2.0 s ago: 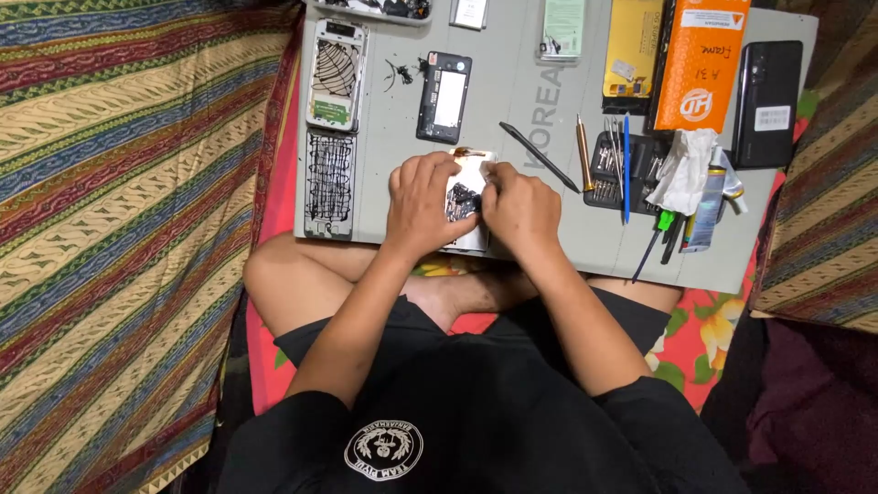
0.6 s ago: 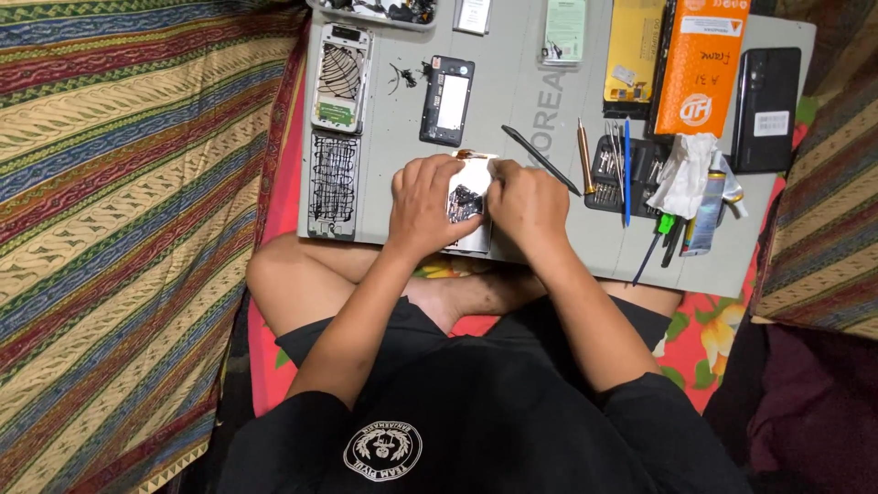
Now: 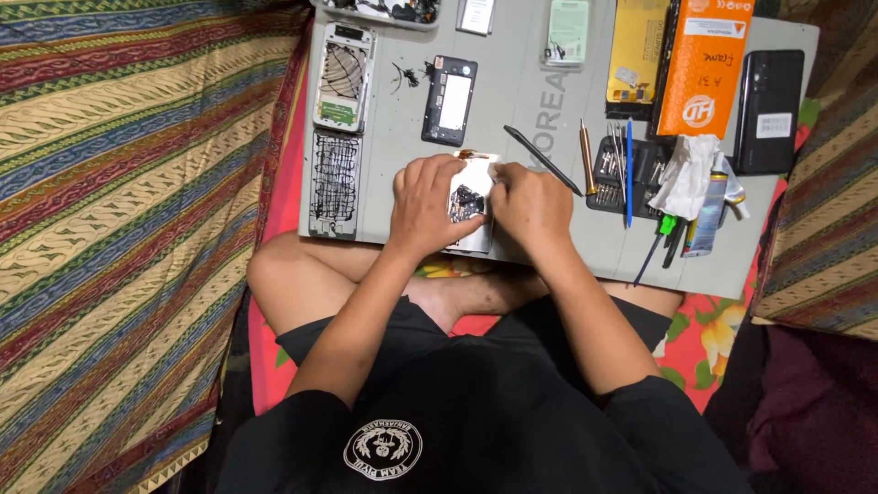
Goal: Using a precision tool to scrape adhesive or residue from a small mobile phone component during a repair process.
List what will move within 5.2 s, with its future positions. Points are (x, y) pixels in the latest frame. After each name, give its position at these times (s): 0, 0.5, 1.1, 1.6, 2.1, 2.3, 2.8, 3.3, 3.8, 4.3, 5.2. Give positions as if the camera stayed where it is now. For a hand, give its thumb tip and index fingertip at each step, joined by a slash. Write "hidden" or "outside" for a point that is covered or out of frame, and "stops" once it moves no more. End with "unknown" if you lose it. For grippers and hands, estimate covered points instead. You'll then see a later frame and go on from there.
right hand: (505, 187)/(501, 172) (504, 185)/(502, 173) (502, 184)/(503, 172) (499, 183)/(499, 173) (490, 188)/(494, 178) (488, 180)/(492, 173) (491, 182)/(492, 176) (501, 194)/(490, 179) (486, 182)/(483, 180) (485, 184)/(483, 181) (482, 188)/(482, 184)

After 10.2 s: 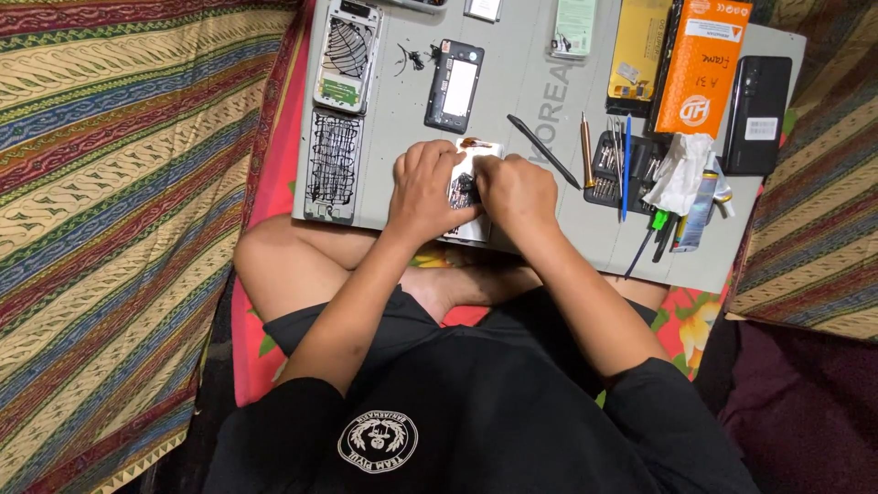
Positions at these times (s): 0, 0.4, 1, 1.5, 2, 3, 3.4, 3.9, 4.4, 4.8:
scraper blade with green-white wrapper: hidden hidden hidden hidden (512, 165) (542, 183) (520, 162) (512, 174) (509, 178) (507, 181)
left hand: (480, 204)/(463, 158) (482, 203)/(461, 158) (479, 203)/(462, 158) (479, 202)/(460, 158) (486, 207)/(464, 155) (476, 189)/(472, 140) stops
right hand: (485, 171)/(486, 170) (487, 172)/(486, 172) (487, 172)/(490, 171) (485, 169)/(485, 168) (524, 182)/(513, 155) (519, 164)/(528, 176) (503, 163)/(495, 150) (500, 160)/(492, 153) (501, 161)/(490, 158) (500, 162)/(496, 159)

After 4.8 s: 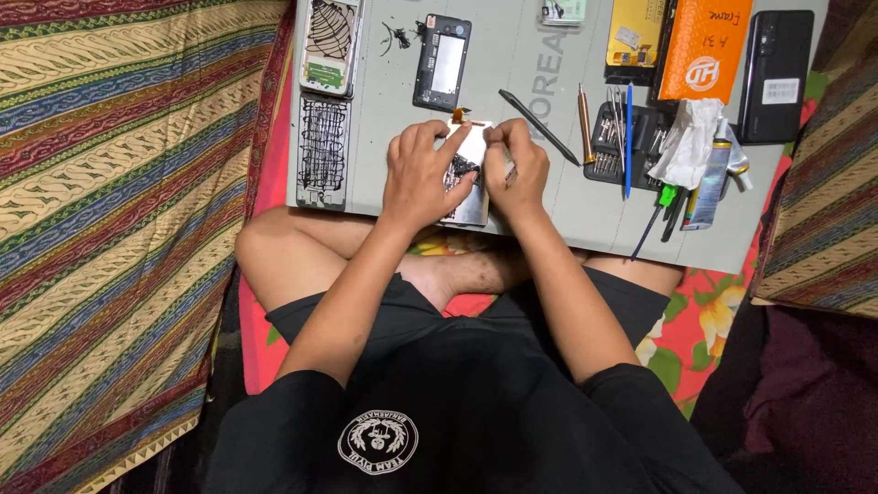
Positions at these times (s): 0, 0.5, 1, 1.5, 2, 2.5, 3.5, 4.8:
silver phone display panel with black adhesive: (464, 173) (464, 173) (466, 176) (473, 191) stops
scraper blade with green-white wrapper: (505, 162) (498, 160) (507, 154) (523, 162) (504, 179) (484, 186) (482, 190) (486, 179)
left hand: (473, 173)/(469, 126) (471, 174)/(469, 127) (475, 173)/(472, 121) (463, 160)/(460, 141) (453, 151)/(449, 144) (450, 151)/(450, 155) stops
right hand: (497, 143)/(493, 140) (495, 148)/(491, 143) (497, 144)/(498, 127) (506, 154)/(511, 138) (487, 165)/(487, 156) (469, 163)/(466, 162) (468, 168)/(467, 173) (470, 160)/(470, 159)

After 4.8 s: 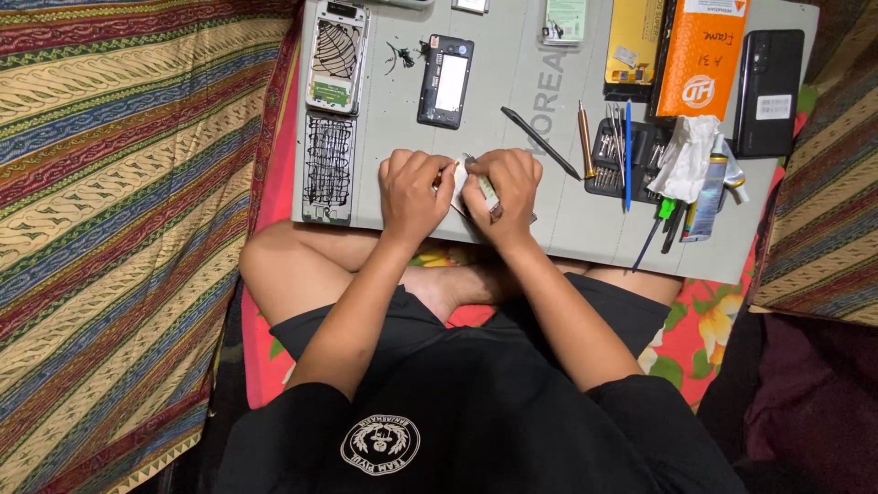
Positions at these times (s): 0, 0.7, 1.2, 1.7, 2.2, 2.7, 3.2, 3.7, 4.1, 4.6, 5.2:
right hand: (469, 172)/(470, 172) (471, 175)/(470, 179) (470, 177)/(470, 183) (473, 179)/(472, 185) (467, 175)/(466, 179) (470, 176)/(470, 183) (471, 179)/(469, 184) (468, 179)/(466, 183) (472, 176)/(473, 175) (457, 191)/(469, 193) (468, 191)/(472, 193)

